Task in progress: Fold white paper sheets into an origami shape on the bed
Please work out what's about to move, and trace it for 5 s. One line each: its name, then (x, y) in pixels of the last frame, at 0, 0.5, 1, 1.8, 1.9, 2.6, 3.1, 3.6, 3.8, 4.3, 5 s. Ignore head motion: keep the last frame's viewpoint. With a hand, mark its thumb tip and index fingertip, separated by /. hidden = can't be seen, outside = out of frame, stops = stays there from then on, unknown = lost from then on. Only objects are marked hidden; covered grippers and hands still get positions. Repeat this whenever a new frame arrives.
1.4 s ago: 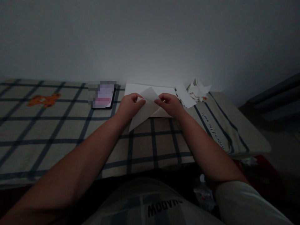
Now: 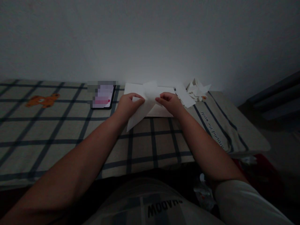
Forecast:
folded white paper sheet: (140, 112) (144, 119) (143, 119) (141, 121) (141, 121) (140, 123) (138, 124) (137, 125) (137, 126) (136, 126) (132, 129)
white paper strip: (153, 93) (149, 98) (150, 96) (151, 94) (151, 95) (150, 97) (146, 97) (148, 98) (148, 98) (151, 96) (150, 95)
left hand: (144, 101)/(143, 101) (147, 106)/(144, 108) (149, 107)/(146, 109) (149, 108)/(149, 107) (149, 109)/(149, 108) (149, 108)/(147, 110) (149, 108)/(147, 112) (150, 111)/(148, 114) (151, 111)/(148, 114) (150, 112)/(148, 113) (153, 111)/(150, 114)
right hand: (155, 98)/(160, 103) (153, 99)/(155, 102) (153, 100)/(155, 102) (156, 97)/(157, 100) (155, 97)/(157, 100) (152, 100)/(155, 102) (152, 101)/(153, 105) (153, 100)/(155, 104) stops

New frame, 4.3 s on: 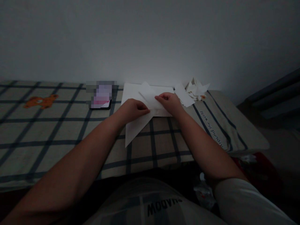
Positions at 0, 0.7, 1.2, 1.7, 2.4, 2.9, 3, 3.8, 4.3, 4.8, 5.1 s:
folded white paper sheet: (135, 126) (132, 129) (132, 129) (134, 127) (134, 126) (134, 126) (134, 126) (134, 125) (147, 115) (146, 98) (145, 96)
white paper strip: (150, 96) (149, 95) (153, 94) (162, 94) (182, 94) (182, 94) (182, 94) (185, 96) stops
left hand: (149, 112)/(147, 113) (152, 111)/(149, 113) (152, 110)/(152, 112) (148, 103)/(149, 106) (149, 104)/(149, 107) (150, 105)/(149, 108) (150, 105)/(149, 108) (147, 102)/(147, 106) (147, 104)/(145, 107) (139, 95)/(139, 99) (138, 93)/(139, 95)
right hand: (155, 97)/(157, 101) (153, 97)/(156, 102) (158, 95)/(160, 99) (166, 93)/(166, 94) (187, 94)/(186, 91) (187, 95)/(187, 92) (187, 96)/(186, 93) (150, 101)/(151, 106) (159, 95)/(160, 98) (154, 99)/(157, 92) (149, 111)/(148, 95)

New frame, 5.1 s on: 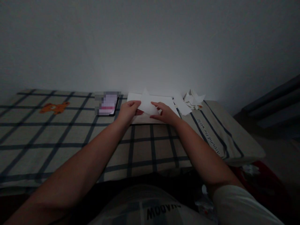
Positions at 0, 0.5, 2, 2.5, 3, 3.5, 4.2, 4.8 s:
folded white paper sheet: (147, 104) (148, 102) (151, 104) (153, 107) (150, 124) (149, 112) (150, 119) (151, 119)
left hand: (141, 102)/(142, 104) (140, 102)/(142, 103) (141, 103)/(140, 102) (137, 101)/(138, 103) (153, 123)/(155, 118) (151, 113)/(152, 106) (149, 106)/(147, 112) (151, 108)/(147, 112)
right hand: (150, 118)/(149, 103) (153, 110)/(152, 100) (161, 101)/(163, 103) (165, 103)/(164, 100) (156, 109)/(154, 109) (160, 97)/(158, 104) (154, 108)/(155, 111) (154, 106)/(158, 111)

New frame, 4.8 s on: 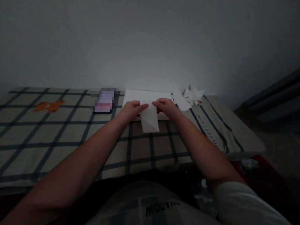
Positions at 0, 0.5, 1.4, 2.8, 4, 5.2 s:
folded white paper sheet: (149, 116) (149, 116) (149, 116) (149, 106) (150, 101) (149, 96)
left hand: (148, 105)/(145, 109) (148, 105)/(144, 109) (147, 102)/(144, 107) (144, 101)/(141, 103) (148, 104)/(144, 108) (145, 103)/(142, 107)

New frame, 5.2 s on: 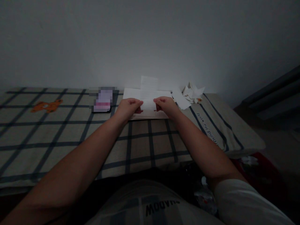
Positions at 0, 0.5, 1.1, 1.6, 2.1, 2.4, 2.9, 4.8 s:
folded white paper sheet: (149, 94) (151, 92) (148, 95) (146, 96) (150, 93) (150, 91) (145, 98) (149, 106)
right hand: (153, 100)/(155, 105) (155, 98)/(157, 102) (151, 101)/(153, 105) (148, 107)/(154, 109) (151, 104)/(156, 107) (150, 105)/(157, 107) (147, 110)/(156, 110) (152, 103)/(153, 105)

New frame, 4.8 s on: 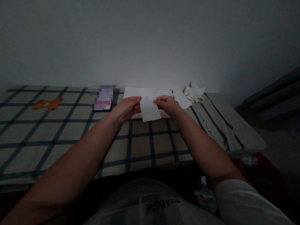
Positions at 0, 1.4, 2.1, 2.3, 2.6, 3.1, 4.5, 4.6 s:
folded white paper sheet: (150, 105) (148, 107) (148, 108) (148, 108) (148, 108) (146, 108) (150, 111) (150, 112)
left hand: (144, 98)/(142, 103) (139, 96)/(141, 99) (141, 97)/(140, 100) (141, 97)/(140, 100) (139, 96)/(137, 97) (139, 96)/(138, 95) (142, 97)/(141, 99) (141, 97)/(140, 99)

